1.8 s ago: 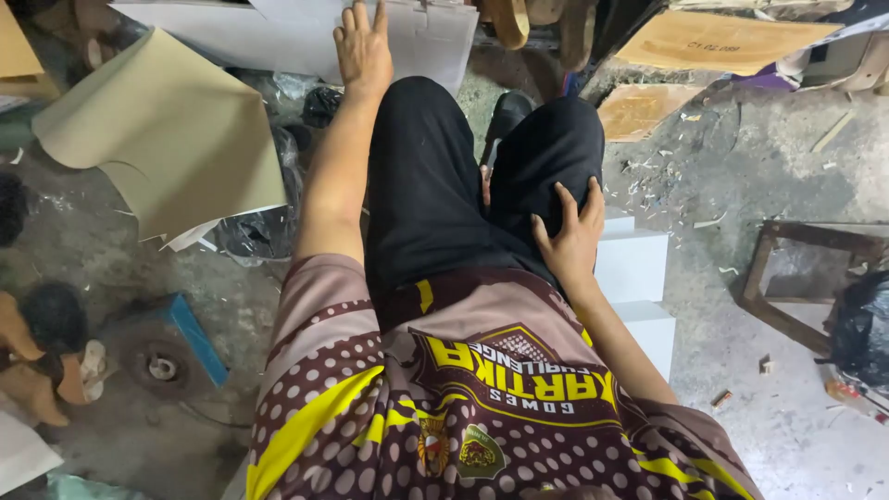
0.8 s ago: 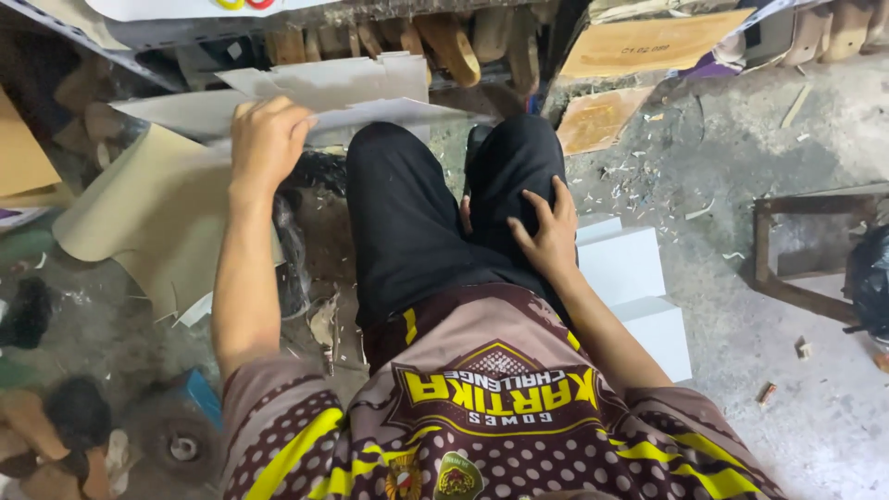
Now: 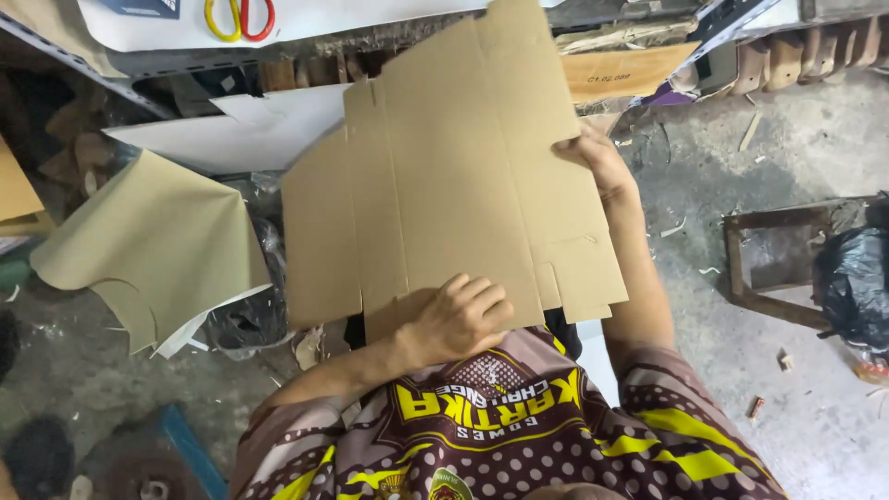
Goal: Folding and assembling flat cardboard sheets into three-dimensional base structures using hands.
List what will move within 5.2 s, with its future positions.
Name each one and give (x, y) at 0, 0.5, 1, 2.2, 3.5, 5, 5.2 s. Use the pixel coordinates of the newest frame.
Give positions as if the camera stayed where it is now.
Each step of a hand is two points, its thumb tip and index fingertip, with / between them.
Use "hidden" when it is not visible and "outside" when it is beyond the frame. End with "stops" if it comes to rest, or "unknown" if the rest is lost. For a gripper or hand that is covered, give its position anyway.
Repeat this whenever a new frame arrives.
brown and white die-cut cardboard sheet: (451, 187) (479, 124) (481, 123) (412, 137) (407, 161) (420, 155) (421, 149)
left hand: (505, 328)/(499, 312) (511, 343)/(504, 330) (392, 204)/(389, 196) (322, 199)/(324, 209) (310, 194)/(327, 186) (320, 193)/(334, 189) (317, 193)/(329, 190)
right hand: (564, 144)/(558, 126) (635, 176)/(632, 145) (513, 210)/(511, 195) (426, 205)/(427, 214) (335, 205)/(329, 193) (344, 199)/(345, 192) (415, 174)/(411, 173)

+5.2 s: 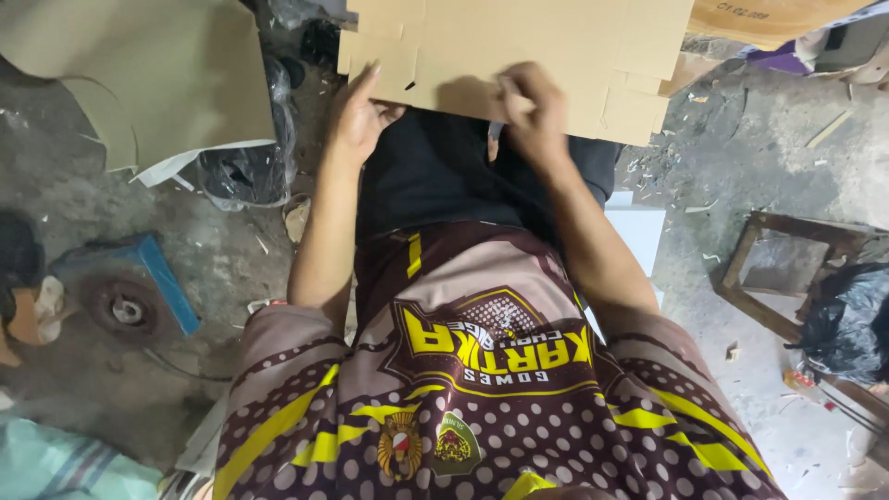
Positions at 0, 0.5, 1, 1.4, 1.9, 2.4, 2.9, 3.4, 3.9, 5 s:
brown and white die-cut cardboard sheet: (517, 49) (528, 69) (520, 66) (503, 75) (520, 81) (539, 46) (533, 53) (536, 49) (531, 52) (548, 69)
left hand: (374, 70)/(387, 69) (397, 66)/(380, 40) (584, 155)/(599, 129) (582, 150)/(607, 120) (601, 147)/(633, 121) (627, 143)/(637, 133) (615, 138)/(615, 137) (414, 122)/(387, 68) (481, 151)/(496, 97) (501, 124)/(471, 104)
right hand: (510, 86)/(506, 83) (702, 178)/(710, 162) unknown

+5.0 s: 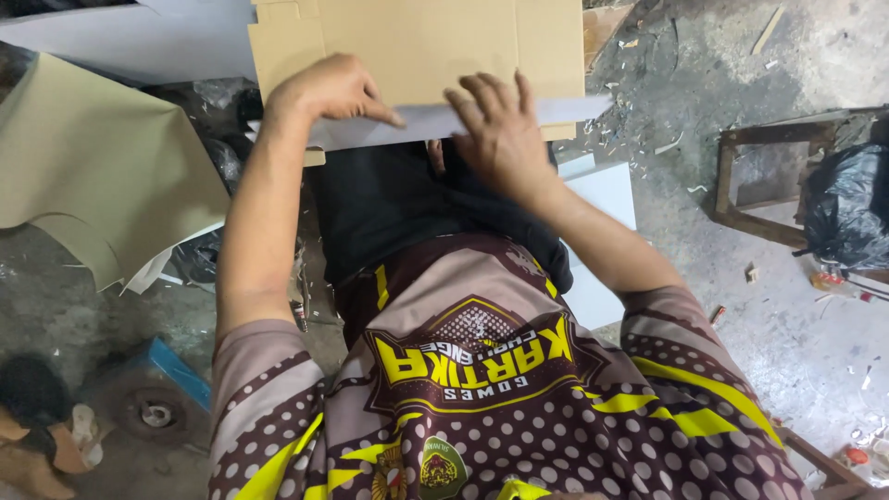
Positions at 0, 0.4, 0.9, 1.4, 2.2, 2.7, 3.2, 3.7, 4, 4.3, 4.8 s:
brown and white die-cut cardboard sheet: (421, 58) (419, 54) (417, 65) (417, 69) (413, 62) (411, 60) (430, 57) (430, 75) (422, 81) (421, 80) (415, 78)
left hand: (399, 126)/(367, 115) (396, 95)/(374, 23) (400, 89)/(353, 21) (402, 92)/(355, 26) (506, 104)/(483, 55) (402, 97)/(364, 52) (294, 102)/(231, 68) (477, 104)/(480, 45) (490, 103)/(481, 95) (492, 115)/(480, 114) (494, 117)/(482, 118)
right hand: (455, 132)/(452, 90) (421, 159)/(427, 102) (381, 176)/(384, 116) (504, 121)/(532, 74) (474, 99)/(486, 53) (468, 100)/(483, 53) (491, 111)/(511, 57) (558, 154)/(562, 132) (539, 151)/(545, 126) (531, 153)/(544, 120) (524, 141)/(534, 108)

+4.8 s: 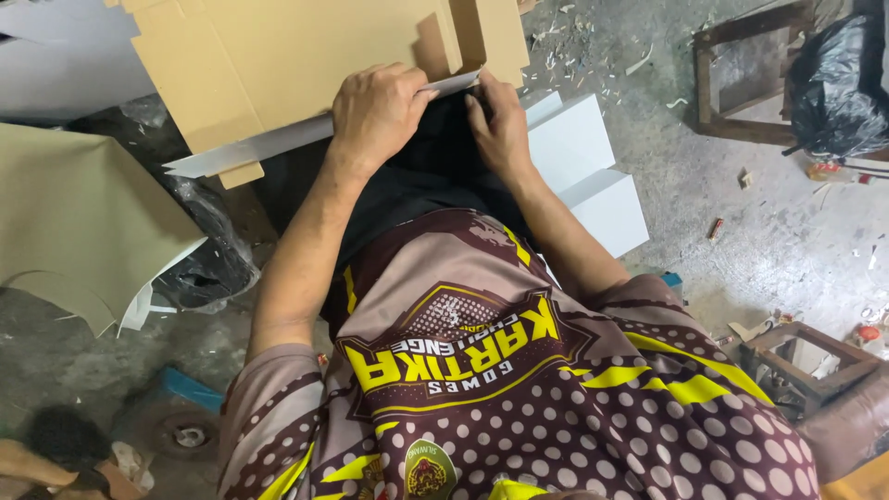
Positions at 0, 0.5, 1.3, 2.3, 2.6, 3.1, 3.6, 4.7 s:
brown and white die-cut cardboard sheet: (331, 62) (333, 64) (335, 66) (336, 65) (327, 66) (298, 67) (297, 62) (301, 58)
left hand: (427, 89)/(414, 93) (455, 80)/(459, 73) (454, 80)/(458, 77) (423, 91)/(415, 102) (288, 141)/(284, 137) (187, 165)/(96, 158) (257, 175)/(234, 158) (254, 148)/(242, 138)
right hand: (471, 105)/(474, 67) (475, 99)/(484, 63) (474, 98)/(473, 63) (478, 87)/(467, 62) (474, 86)/(461, 63) (396, 102)/(386, 51) (284, 115)/(295, 116) (284, 114)/(296, 115)

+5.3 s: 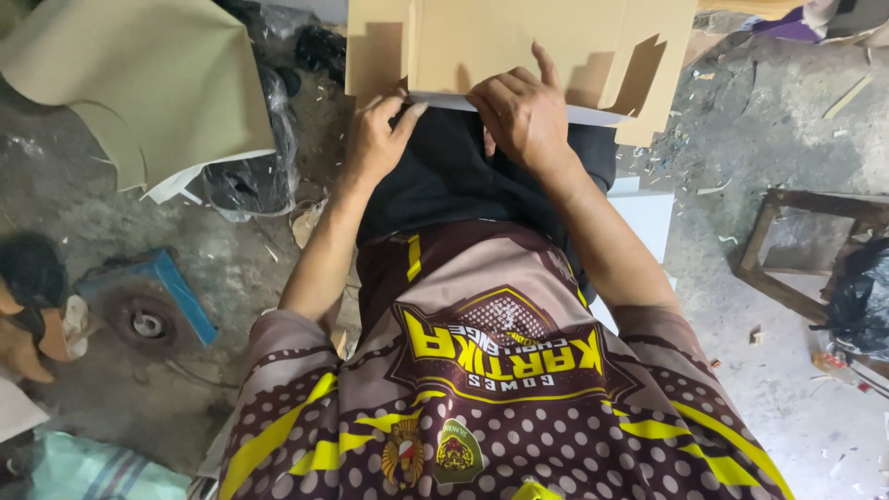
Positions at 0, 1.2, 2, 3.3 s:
brown and white die-cut cardboard sheet: (514, 49) (526, 40) (545, 41) (520, 46)
left hand: (421, 105)/(412, 92) (404, 78)/(392, 47) (421, 123)/(403, 101) outside
right hand: (473, 93)/(482, 98) (699, 138)/(701, 127) (631, 158)/(693, 102) outside/(700, 6)

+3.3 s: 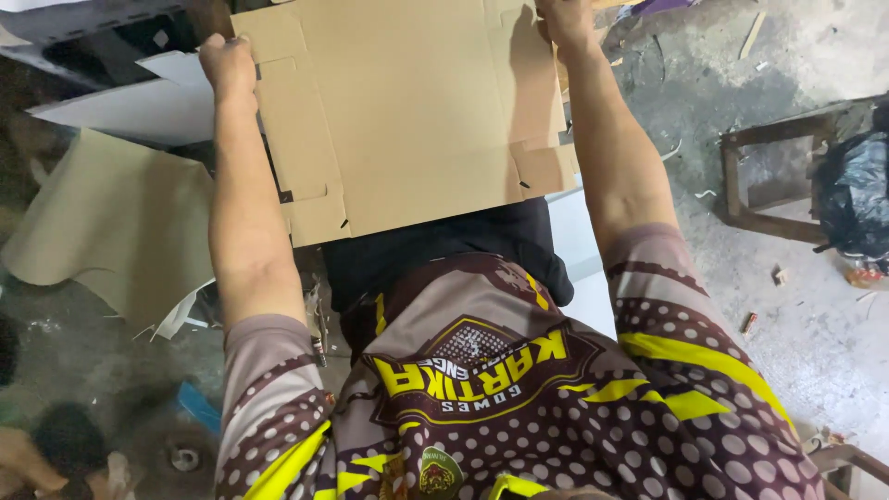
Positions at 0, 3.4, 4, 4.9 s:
brown and white die-cut cardboard sheet: (410, 90) (436, 97) (440, 163) (431, 152)
left hand: (240, 42)/(239, 54) (457, 122)/(444, 86) (216, 135)/(211, 110) (395, 136)/(376, 92)

